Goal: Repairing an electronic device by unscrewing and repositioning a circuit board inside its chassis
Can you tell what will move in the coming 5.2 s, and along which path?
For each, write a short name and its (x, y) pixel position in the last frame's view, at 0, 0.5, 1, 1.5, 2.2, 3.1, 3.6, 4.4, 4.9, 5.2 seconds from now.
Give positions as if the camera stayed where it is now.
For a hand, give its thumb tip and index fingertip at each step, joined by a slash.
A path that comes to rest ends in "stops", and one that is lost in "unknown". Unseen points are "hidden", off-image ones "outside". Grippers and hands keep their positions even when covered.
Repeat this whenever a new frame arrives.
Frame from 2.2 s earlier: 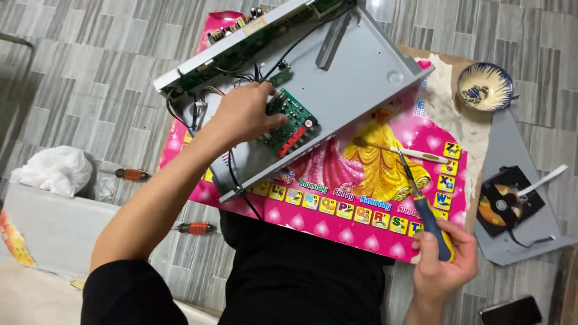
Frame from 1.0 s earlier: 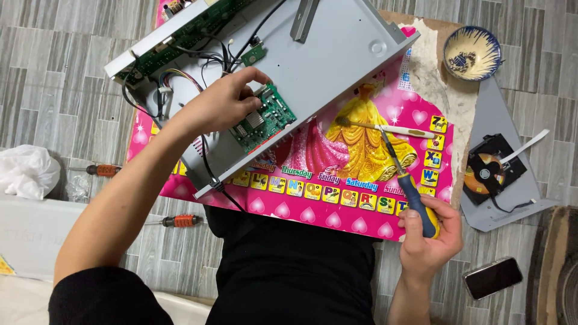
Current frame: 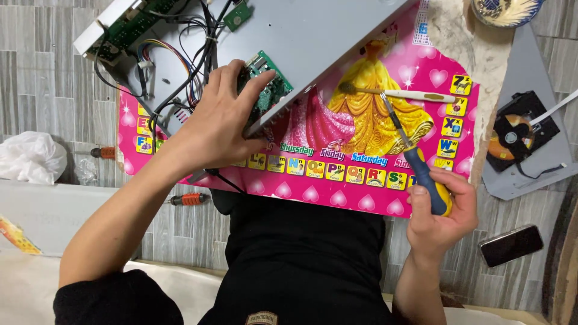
gray metal player chassis: (253, 50) (272, 43) (294, 38) (251, 40) (301, 18) (277, 24) (262, 26) (224, 52) (204, 54) (198, 56)
green circuit board with red connectors: (262, 86) (270, 81) (257, 66) (237, 73) (236, 78) (248, 102) (252, 101) (256, 106) stops
blue and yellow screwdriver: (417, 161) (404, 167) (395, 166) (390, 164) (383, 153) (392, 144) stops
left hand: (262, 144)/(270, 71) (284, 130)/(275, 78) (266, 121)/(266, 81) (240, 140)/(240, 103) (226, 149)/(223, 105) (264, 157)/(258, 120) (268, 150)/(261, 122) (269, 151)/(267, 124) stops
right hand: (420, 188)/(436, 176) (405, 188)/(420, 177) (397, 189)/(409, 178) (395, 189)/(407, 175) (391, 173)/(395, 157) unknown

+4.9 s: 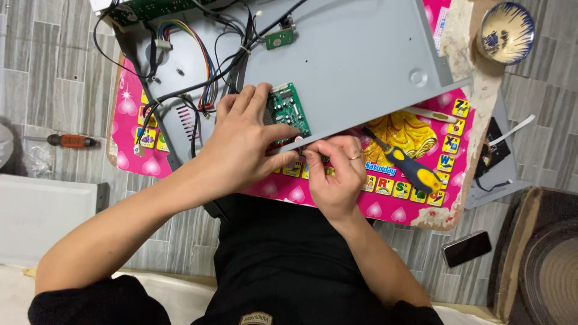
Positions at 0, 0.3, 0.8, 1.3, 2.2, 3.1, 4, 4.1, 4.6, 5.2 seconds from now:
gray metal player chassis: (284, 65) (279, 66) (284, 65) (281, 59) (279, 63) (276, 62) (284, 53) (281, 52) (306, 52) (299, 49)
green circuit board with red connectors: (284, 110) (286, 113) (287, 111) (287, 105) (266, 108) (264, 106) (275, 104) (271, 100) (287, 100) (286, 95)
blue and yellow screwdriver: (403, 160) (403, 160) (403, 160) (403, 160) (354, 191) (338, 199) (337, 186) (329, 187) (340, 190) (327, 196)
left hand: (296, 158)/(295, 130) (294, 159)/(295, 132) (294, 157)/(296, 131) (293, 150)/(296, 124) (299, 144)/(289, 130) (296, 147)/(290, 130) (302, 147)/(295, 124) (298, 145)/(294, 121) (306, 140)/(309, 119) (305, 143)/(305, 122)
right hand: (308, 150)/(312, 146) (311, 150)/(313, 145) (314, 144)/(327, 155) (353, 162)/(363, 160) (363, 212)/(370, 195) (352, 222)/(345, 208) (340, 222)/(346, 201) (343, 211)/(332, 203) (350, 215)/(336, 215) (353, 208)/(325, 236)

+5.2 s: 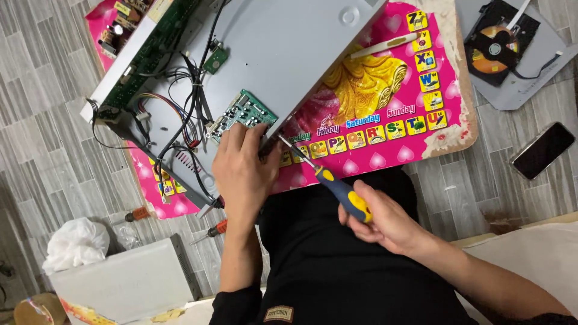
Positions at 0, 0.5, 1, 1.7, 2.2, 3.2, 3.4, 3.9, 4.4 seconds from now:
gray metal player chassis: (230, 77) (226, 81) (223, 83) (221, 81) stops
blue and yellow screwdriver: (330, 181) (330, 175) (333, 173) (333, 169) (327, 171) stops
left hand: (280, 146)/(267, 130) (239, 172)/(227, 135) (235, 174)/(240, 159) (235, 172)/(239, 159) stops
right hand: (359, 182)/(345, 217) (347, 198)/(342, 187) (351, 195)/(346, 181) (339, 197)/(353, 174) (331, 203)/(343, 172) (336, 176)/(327, 175) (329, 183)/(338, 165) (320, 188)/(329, 161) (342, 160)/(328, 172)

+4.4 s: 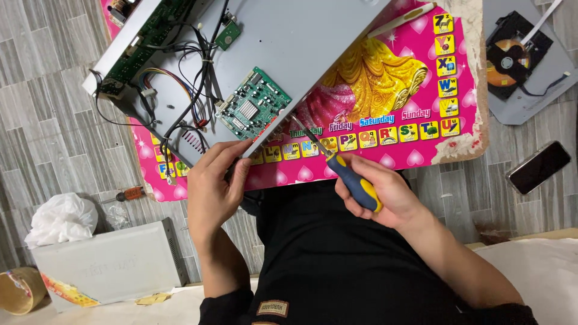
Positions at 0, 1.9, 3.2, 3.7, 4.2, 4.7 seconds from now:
gray metal player chassis: (241, 59) (233, 42) (237, 44) (236, 48) (240, 50) (224, 106)
blue and yellow screwdriver: (340, 165) hidden hidden hidden hidden (357, 182)
left hand: (247, 158)/(252, 143) (239, 159)/(243, 140) (240, 157)/(242, 138) (240, 158)/(242, 139) (243, 156)/(247, 141) (324, 207)/(325, 201)

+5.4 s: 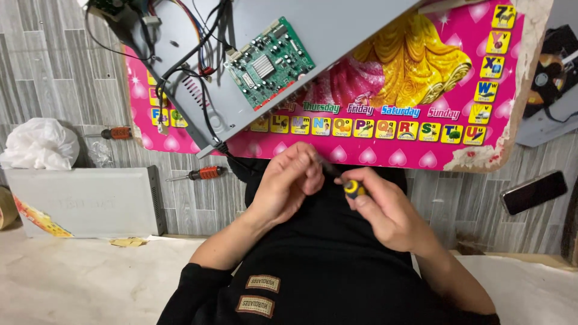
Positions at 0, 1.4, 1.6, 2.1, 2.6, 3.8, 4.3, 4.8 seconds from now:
gray metal player chassis: (257, 41) (257, 41) (257, 41) (257, 41) (263, 58) (260, 61) (257, 41) (250, 15)
green circuit board with red connectors: (269, 65) (269, 65) (269, 65) (269, 65) (257, 47) (273, 51) (293, 44) (293, 44)
blue and yellow screwdriver: (348, 184) (349, 183) (349, 183) (350, 174) (338, 170) (327, 162) (337, 159) (346, 159)
small screw: hidden (304, 152) (304, 152) (309, 139) (291, 130) (281, 102) hidden hidden
left hand: (308, 156)/(315, 159) (297, 149)/(301, 147) (298, 149)/(300, 147) (279, 141)/(263, 116) (252, 110)/(254, 91) (264, 107)/(263, 95) (274, 110)/(277, 93) (280, 118)/(280, 97)
right hand: (356, 196)/(339, 180) (351, 193)/(344, 175) (348, 191)/(346, 173) (345, 187)/(347, 164) (339, 189)/(338, 160) (332, 185)/(329, 145) (340, 180)/(356, 161) (360, 180)/(367, 153)

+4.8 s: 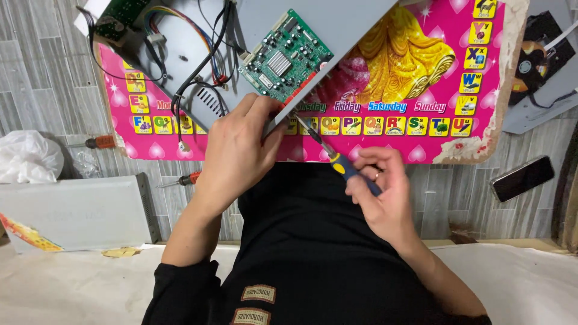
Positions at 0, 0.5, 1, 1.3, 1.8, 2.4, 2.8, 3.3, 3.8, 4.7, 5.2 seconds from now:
gray metal player chassis: (248, 38) (258, 31) (259, 27) (259, 25) stops
left hand: (279, 130)/(278, 111) (288, 131)/(288, 108) stops
right hand: (354, 182)/(360, 156) (394, 159)/(374, 157) (364, 178)/(360, 163) (354, 191)/(358, 164) (371, 177)/(345, 177) (381, 166)/(346, 164) (371, 181)/(358, 174) (366, 179)/(354, 182) (376, 170)/(349, 193) (376, 166)/(349, 176) (365, 172)/(342, 189)

